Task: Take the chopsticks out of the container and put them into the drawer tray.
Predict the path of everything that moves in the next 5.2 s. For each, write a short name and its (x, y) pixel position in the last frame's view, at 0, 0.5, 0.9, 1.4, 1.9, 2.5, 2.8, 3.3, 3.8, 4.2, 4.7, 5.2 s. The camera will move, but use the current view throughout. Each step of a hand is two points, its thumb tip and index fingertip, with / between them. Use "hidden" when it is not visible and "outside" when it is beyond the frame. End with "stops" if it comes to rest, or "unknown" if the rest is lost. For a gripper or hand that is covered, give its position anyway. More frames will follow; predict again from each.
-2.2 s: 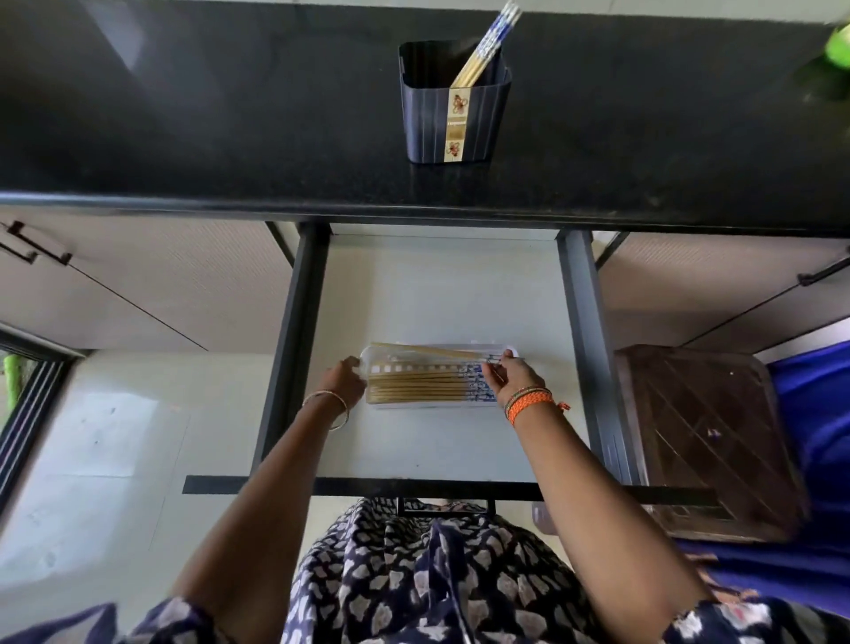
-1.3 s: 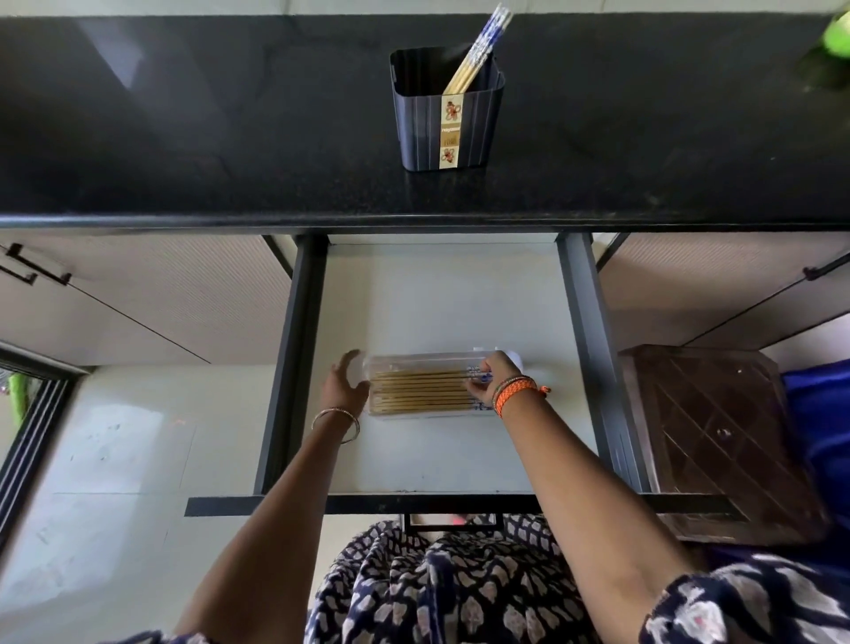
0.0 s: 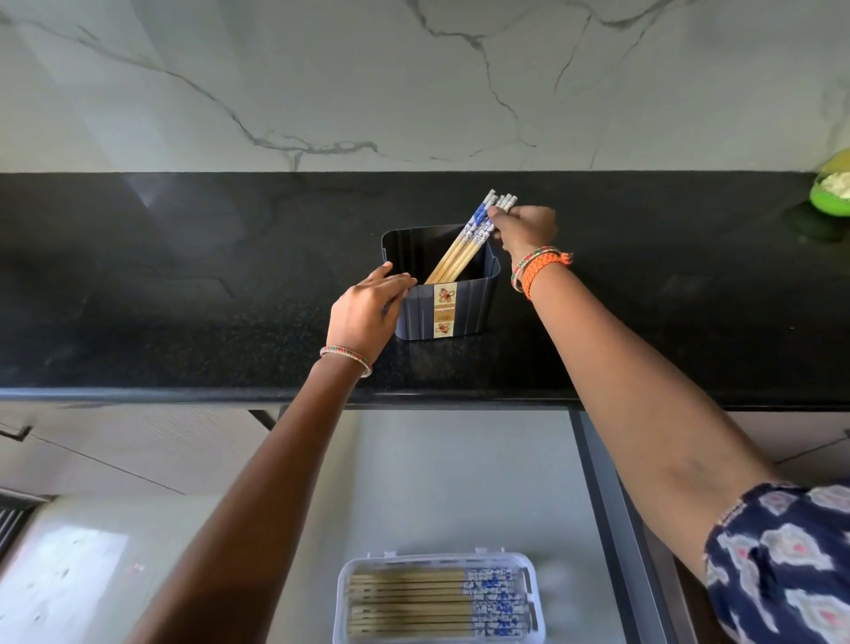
wooden chopstick pair with blue-white ends: (473, 244) (549, 207) (489, 477) (432, 590) (422, 578) hidden hidden hidden hidden hidden hidden hidden
wooden chopstick pair with blue-white ends: hidden hidden hidden hidden hidden hidden (466, 242) (468, 242) (523, 206) (489, 486) (432, 601) (424, 612)
left hand: (401, 290)/(408, 279) (375, 319)/(393, 297) (341, 529)/(350, 529) (322, 618)/(334, 633) (320, 606)/(316, 596) (396, 315)/(390, 293) (415, 281)/(413, 260) (403, 286)/(403, 282) (395, 297)/(399, 284) (341, 518)/(355, 504) (337, 627)/(335, 601) (332, 631)/(333, 602)
right hand: (491, 212)/(491, 226) (629, 156)/(608, 172) (572, 471)/(577, 495) (496, 584)/(495, 580) (493, 575)/(501, 557) (509, 293)/(495, 286) (492, 207)/(499, 232) (478, 215)/(478, 226) (584, 160)/(569, 171) (563, 494)/(555, 483) (491, 592)/(495, 573) (486, 607)/(468, 596)

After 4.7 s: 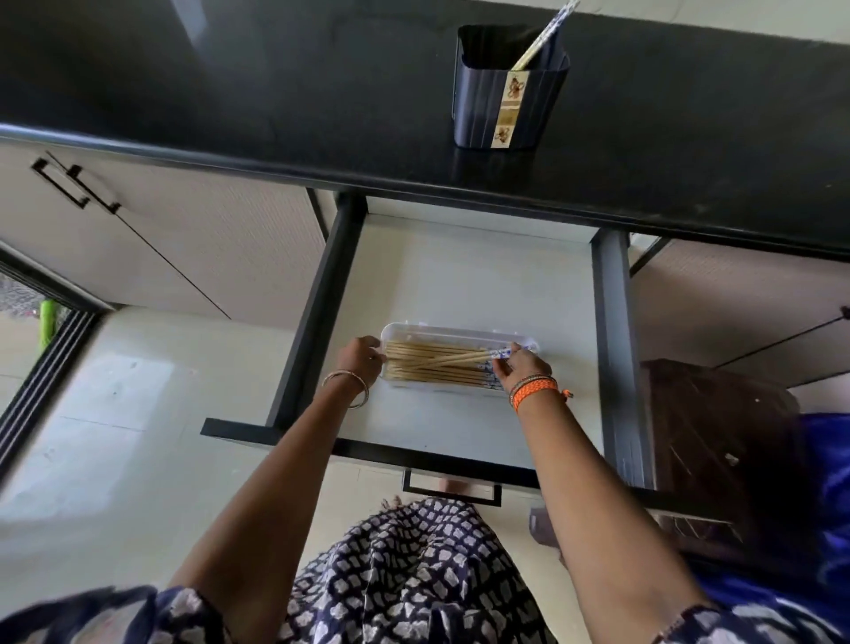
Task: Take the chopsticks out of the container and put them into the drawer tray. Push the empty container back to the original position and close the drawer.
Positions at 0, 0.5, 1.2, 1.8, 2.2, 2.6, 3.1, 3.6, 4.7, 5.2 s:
wooden chopstick pair with blue-white ends: (539, 41) (539, 41) (539, 41) (535, 37) outside (493, 314) (457, 371) (446, 366) hidden hidden
kitchen drawer with dark frame: (465, 339) (465, 339) (465, 339) (465, 339) (465, 339) (465, 339) (465, 339) (465, 339) (460, 336) (474, 259)
left hand: (381, 358)/(379, 347) (377, 360)/(377, 348) (473, 58)/(493, 42) (470, 69)/(480, 65) (453, 73)/(468, 59) (381, 316)/(377, 302) (378, 361)/(377, 354) (376, 358)/(378, 345) (409, 459)/(416, 451) (424, 322)/(433, 317)
right hand: (504, 352)/(507, 349) (498, 362)/(484, 360) (586, 55)/(574, 42) outside/(560, 7) outside (562, 301)/(560, 311) (504, 359)/(510, 353) (501, 368)/(508, 360) (467, 467)/(473, 458) (481, 336)/(486, 327)

